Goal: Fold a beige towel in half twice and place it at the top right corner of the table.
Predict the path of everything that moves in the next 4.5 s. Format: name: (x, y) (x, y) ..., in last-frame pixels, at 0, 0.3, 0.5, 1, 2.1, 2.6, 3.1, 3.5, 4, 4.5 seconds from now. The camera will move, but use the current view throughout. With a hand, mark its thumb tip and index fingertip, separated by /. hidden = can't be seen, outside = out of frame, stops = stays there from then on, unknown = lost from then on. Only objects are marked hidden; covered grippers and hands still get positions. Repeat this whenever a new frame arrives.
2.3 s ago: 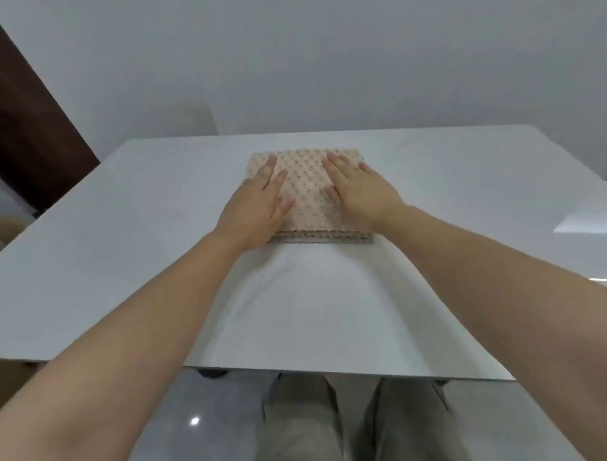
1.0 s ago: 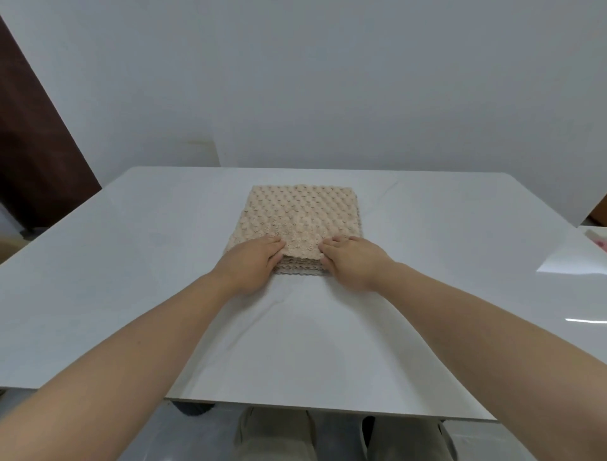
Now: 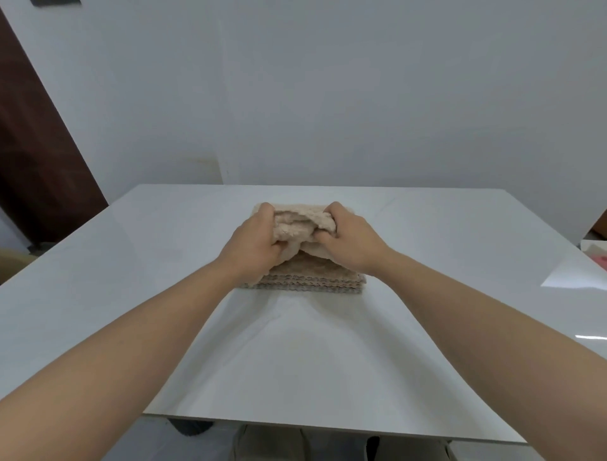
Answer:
beige textured towel: (299, 231) (308, 242) (317, 240) (365, 302) (471, 329) (469, 322) (478, 335) (480, 343) stops
left hand: (290, 240)/(275, 226) (287, 235)/(298, 226) (308, 231)/(306, 222) (345, 275)/(340, 247) (418, 284)/(400, 257) (395, 252)/(404, 261) (404, 284)/(414, 277) (412, 325)/(424, 311) (411, 375)/(422, 361) (420, 390)/(421, 370)
right hand: (316, 230)/(323, 225) (320, 254)/(332, 240) (326, 248)/(331, 248) (368, 279)/(363, 262) (487, 281)/(505, 292) (503, 263)/(514, 264) (524, 285)/(508, 271) (548, 330)/(529, 314) (561, 369)/(541, 361) (555, 378)/(539, 373)

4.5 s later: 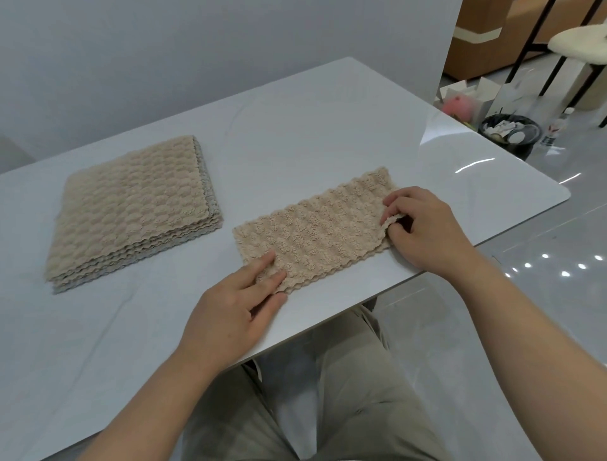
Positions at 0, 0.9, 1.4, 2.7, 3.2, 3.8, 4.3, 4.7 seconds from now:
beige textured towel: (321, 231) (322, 231) (323, 230) (320, 237) (320, 237) (320, 237) (334, 229) (334, 225)
left hand: (282, 297)/(285, 277) (281, 288)/(280, 277) (302, 217)/(295, 197) (283, 239)/(254, 211) (300, 228)/(288, 202) (301, 243)/(268, 203) (348, 246)/(320, 196) (350, 249)/(320, 198)
right hand: (397, 225)/(384, 227) (398, 219)/(391, 218) (334, 204)/(326, 184) (353, 190)/(360, 165) (330, 209)/(330, 186) (362, 180)/(376, 166) (381, 179)/(409, 190) (373, 164)/(394, 183)

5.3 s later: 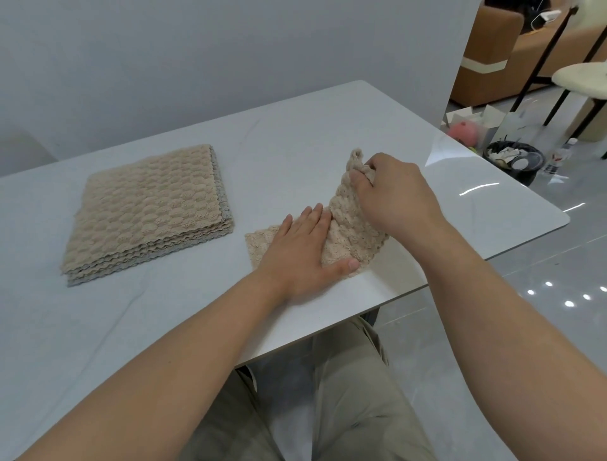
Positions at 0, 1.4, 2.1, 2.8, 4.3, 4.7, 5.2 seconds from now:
beige textured towel: (340, 226) (301, 245) (289, 249) (290, 250) (253, 245) (259, 236) (270, 233)
left hand: (356, 257)/(327, 208) (296, 217)/(288, 214) (259, 224)/(257, 220) (263, 230)/(261, 229) (242, 195)/(214, 201) (237, 192)/(234, 189) (253, 209)/(249, 178)
right hand: (355, 166)/(366, 177) (319, 272)/(314, 262) (295, 291)/(284, 291) (292, 300)/(287, 302) (283, 201)/(320, 233) (299, 190)/(313, 204) (309, 189)/(327, 181)

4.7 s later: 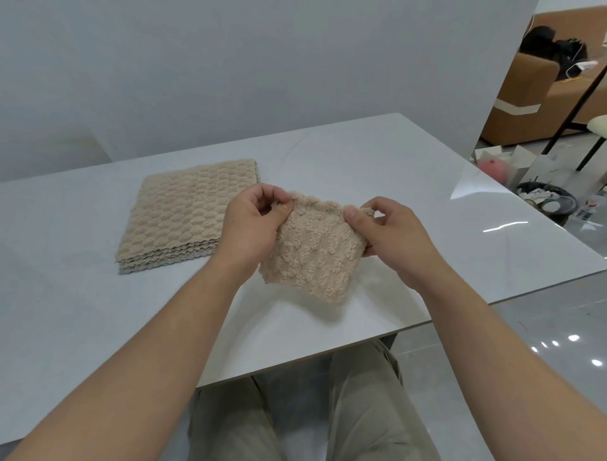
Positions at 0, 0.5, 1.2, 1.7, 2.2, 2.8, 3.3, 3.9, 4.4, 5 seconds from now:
beige textured towel: (315, 245) (324, 244) (327, 250) (326, 233) (336, 218) (329, 226) (331, 223) (336, 230) (343, 215) (339, 150)
left hand: (288, 205)/(288, 201) (302, 221)/(303, 193) (303, 242)/(315, 218) (308, 214)/(310, 208) (313, 203)/(312, 202) (309, 213)/(298, 194) (303, 217)/(296, 197) (312, 219)/(318, 194) (322, 214)/(316, 189) (325, 162)/(318, 140)
right hand: (346, 208)/(356, 222) (354, 209)/(370, 203) (355, 212)/(373, 209) (365, 202)/(361, 215) (352, 228)/(369, 199) (367, 244)/(367, 228) (365, 246)/(364, 216) (357, 222)/(345, 210) (364, 211)/(357, 192) (352, 158)/(348, 138)

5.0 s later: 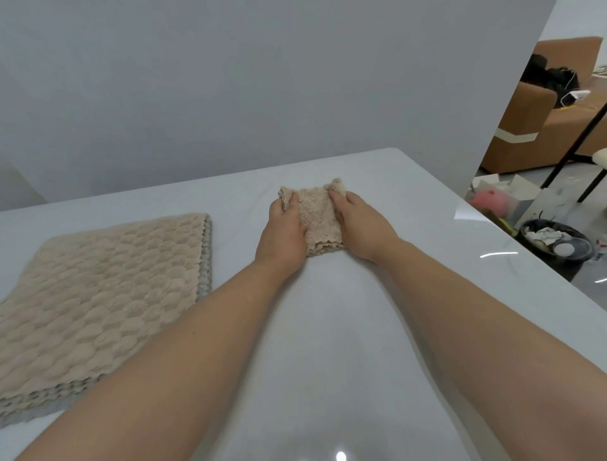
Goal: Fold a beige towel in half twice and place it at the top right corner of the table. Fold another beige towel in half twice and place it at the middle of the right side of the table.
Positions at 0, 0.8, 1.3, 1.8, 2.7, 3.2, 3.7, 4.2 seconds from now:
beige textured towel: (317, 219) (304, 184) (303, 184) (296, 188) stops
beige textured towel: (109, 290) (109, 290) (109, 290) (109, 290) (109, 290) (109, 290) (109, 290) (142, 280)
left hand: (301, 223)/(292, 192) (292, 184)/(280, 179) (293, 173)/(284, 165) (290, 182)/(277, 170) (267, 188)/(254, 178) (105, 287)/(104, 262) outside/(2, 304) outside
right hand: (338, 217)/(333, 188) (325, 175)/(328, 170) (309, 169)/(307, 160) (312, 175)/(314, 165) (295, 175)/(297, 166) (201, 259)/(198, 254) (192, 253)/(196, 258) (183, 238)/(191, 257)

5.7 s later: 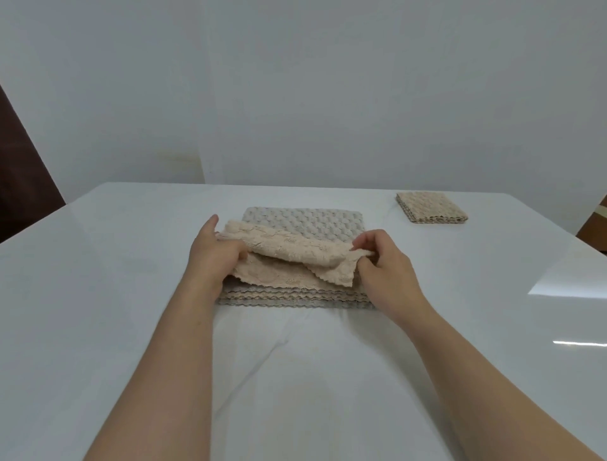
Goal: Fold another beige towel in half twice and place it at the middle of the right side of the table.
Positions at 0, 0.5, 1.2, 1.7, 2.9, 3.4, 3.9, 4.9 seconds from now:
beige textured towel: (294, 255) (309, 250) (367, 346) (358, 355) (353, 347) (343, 348) stops
left hand: (244, 254)/(220, 216) (256, 233)/(266, 212) (285, 326)/(284, 331) (292, 330)/(289, 313) (282, 356)/(270, 314) (265, 379)/(261, 319) (270, 381)/(264, 317) (251, 372)/(253, 352)
right hand: (368, 261)/(353, 244) (373, 274)/(366, 253) (437, 312)/(424, 299) (436, 332)/(419, 311) (465, 333)/(441, 332) (448, 363)/(426, 351) (443, 370)/(427, 368) (455, 372)/(439, 359)

